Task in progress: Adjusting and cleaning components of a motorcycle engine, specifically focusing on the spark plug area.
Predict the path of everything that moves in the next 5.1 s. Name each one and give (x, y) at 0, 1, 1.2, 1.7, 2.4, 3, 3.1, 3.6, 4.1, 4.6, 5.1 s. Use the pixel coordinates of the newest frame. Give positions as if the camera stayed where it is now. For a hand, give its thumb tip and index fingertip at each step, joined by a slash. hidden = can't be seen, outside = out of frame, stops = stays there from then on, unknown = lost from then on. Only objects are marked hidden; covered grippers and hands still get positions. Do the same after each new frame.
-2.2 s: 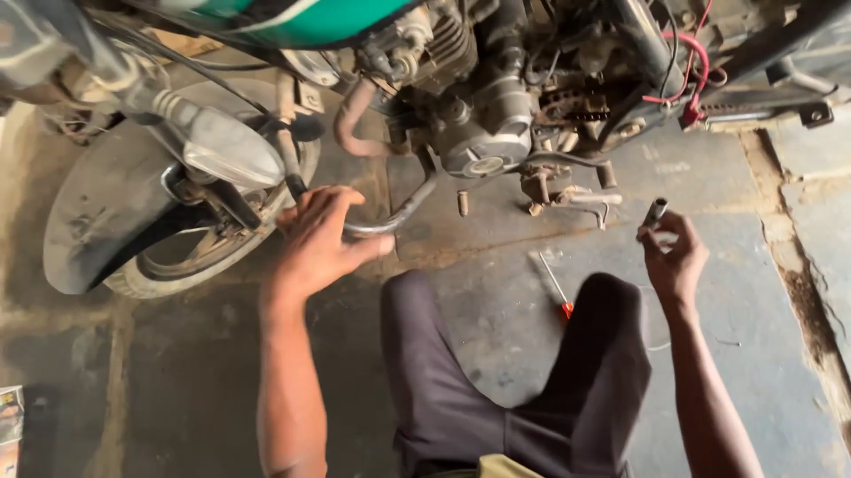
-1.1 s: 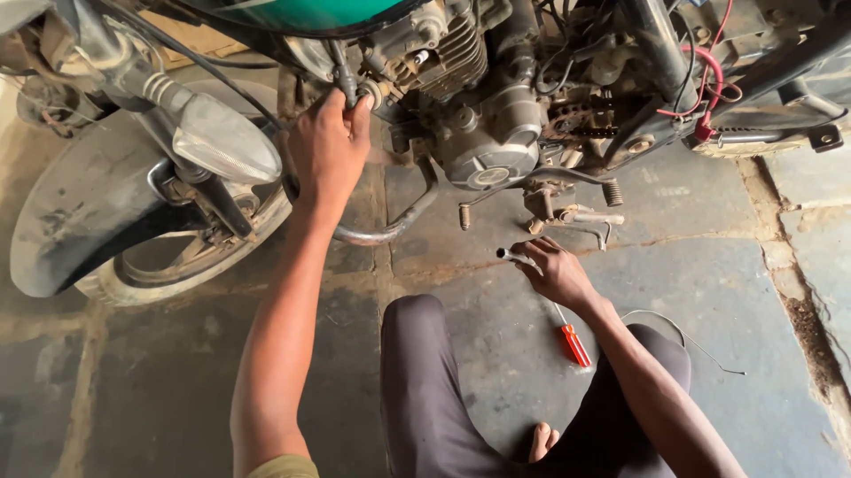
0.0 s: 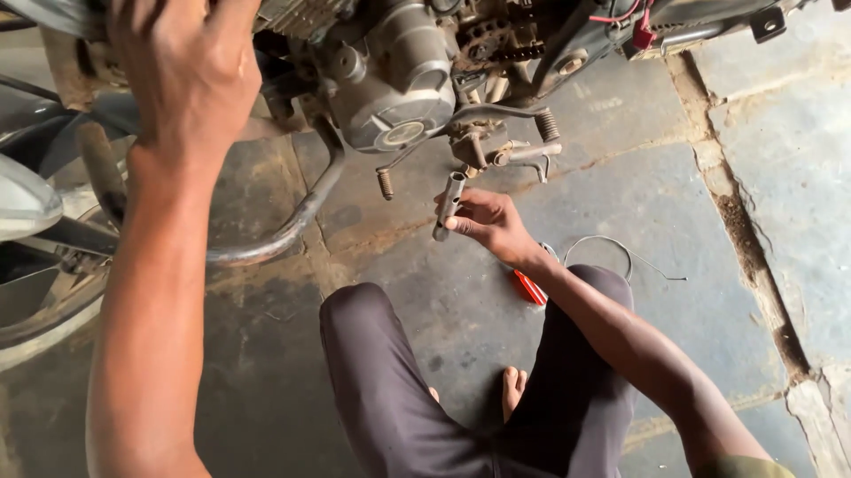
tubular metal spark plug socket: (449, 206) (450, 208) (416, 204) (277, 87) (232, 45) (248, 17) (255, 23) (258, 25) (251, 35) (260, 35) (255, 40)
left hand: (208, 2)/outside (218, 41)/(248, 25) (246, 26)/(247, 18) (269, 57)/(246, 24) (256, 52)/(229, 18) (245, 37)/(221, 6) (246, 36)/(224, 8) (271, 40)/(230, 19) (265, 51)/(215, 46) (269, 66)/(247, 36) (250, 51)/(238, 34)
right hand: (450, 224)/(440, 202) (454, 224)/(442, 200) (419, 208)/(414, 195) (289, 75)/(263, 38) (278, 73)/(262, 16) (465, 231)/(447, 219) (469, 231)/(452, 219) (462, 217)/(451, 199) (465, 211)/(457, 195) stops

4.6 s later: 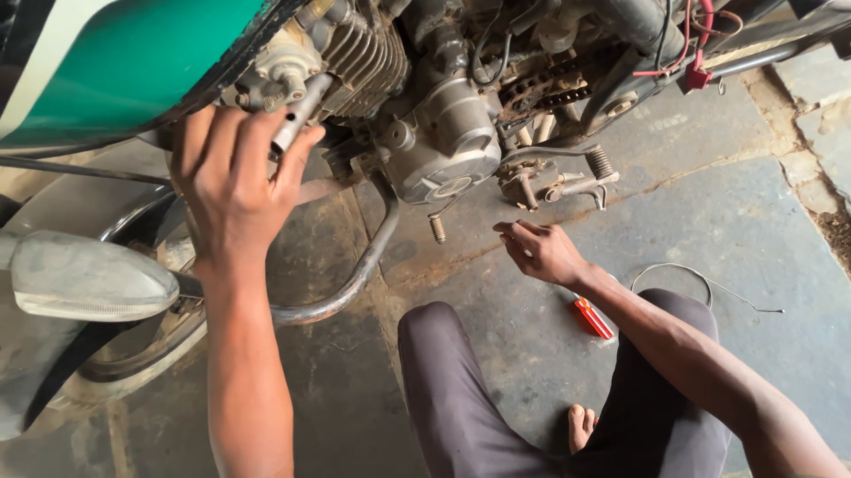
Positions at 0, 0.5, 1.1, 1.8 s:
left hand: (310, 136)/(289, 118) (293, 126)/(282, 117) (325, 138)/(307, 113) (315, 124)/(302, 97)

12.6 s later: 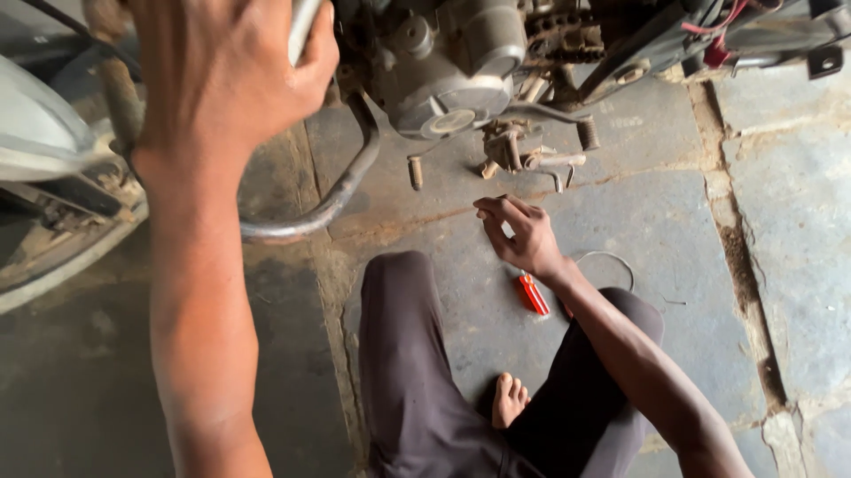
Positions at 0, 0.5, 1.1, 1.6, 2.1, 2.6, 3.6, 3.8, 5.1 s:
tubular metal spark plug socket: (304, 24) outside outside outside (506, 252) (489, 281) stops
spark plug: hidden hidden (523, 182) (552, 301) (546, 304) (493, 219) (489, 5) outside outside
left hand: (294, 19)/outside (318, 9)/(296, 0) outside outside (519, 279)/(522, 277) (495, 285)/(475, 276) (319, 201)/(310, 181) (306, 184)/(279, 187) (276, 183)/(256, 196)
right hand: (486, 216)/(480, 206) outside (537, 202)/(534, 196) (593, 322)/(588, 310) (591, 325)/(591, 315) (520, 237)/(518, 232) (497, 43)/(501, 39) outside outside

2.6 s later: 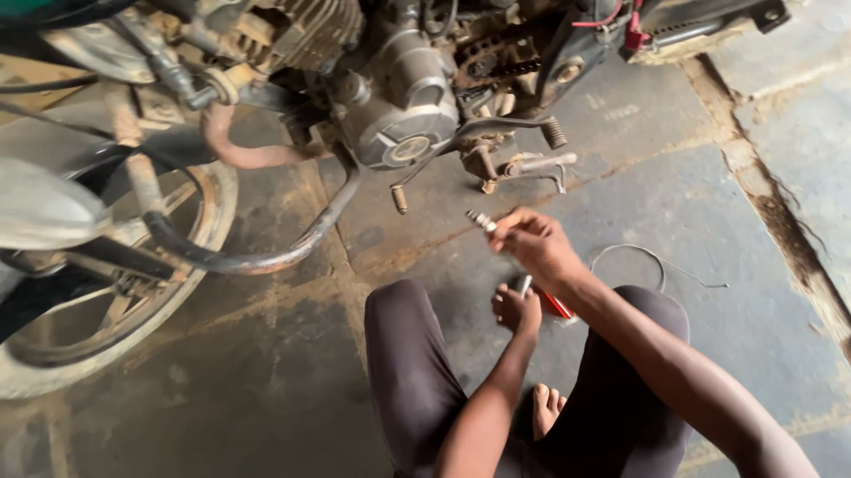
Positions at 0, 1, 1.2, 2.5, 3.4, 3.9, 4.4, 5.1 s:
spark plug: (483, 222) (383, 58) (304, 15) (318, 8) hidden hidden hidden hidden
red-handled screwdriver: (555, 303) (555, 303) (555, 303) (555, 303) (555, 303) (555, 303) (526, 263) (354, 258)
left hand: (526, 287)/(506, 283) (292, 232)/(285, 220) (290, 224)/(273, 230) (269, 228)/(257, 240) (206, 226)/(212, 235) (184, 219)/(186, 242) (264, 186)/(259, 212) (269, 185)/(252, 205)
right hand: (503, 232)/(500, 228) (399, 81)/(399, 78) (305, 7)/outside outside/(289, 9) (515, 170)/(510, 168) (571, 276)/(570, 262) (528, 286)/(535, 278) (442, 249)/(437, 235)

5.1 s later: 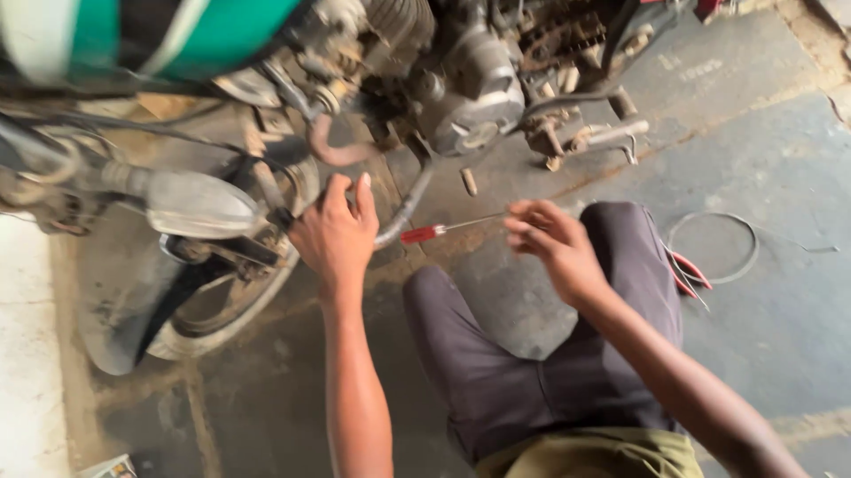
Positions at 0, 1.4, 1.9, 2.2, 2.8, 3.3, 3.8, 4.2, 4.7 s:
red-handled screwdriver: (449, 227) (446, 328) (486, 177) (468, 113) (446, 95) (436, 93) (426, 95) (409, 101) (408, 109)
left hand: (364, 175)/(350, 194) (447, 369)/(449, 351) (439, 176)/(438, 154) (404, 61)/(411, 72) (395, 41)/(411, 11) (412, 58)/(440, 50) (412, 73)/(435, 80) (407, 71)/(427, 84) (412, 68)/(428, 87)
right hand: (520, 228)/(514, 215) (445, 378)/(456, 329) (509, 222)/(504, 166) (489, 159)/(486, 106) (478, 150)/(474, 105) (465, 169)/(465, 120) (452, 172)/(453, 128) (419, 181)/(431, 141) (411, 181)/(428, 140)

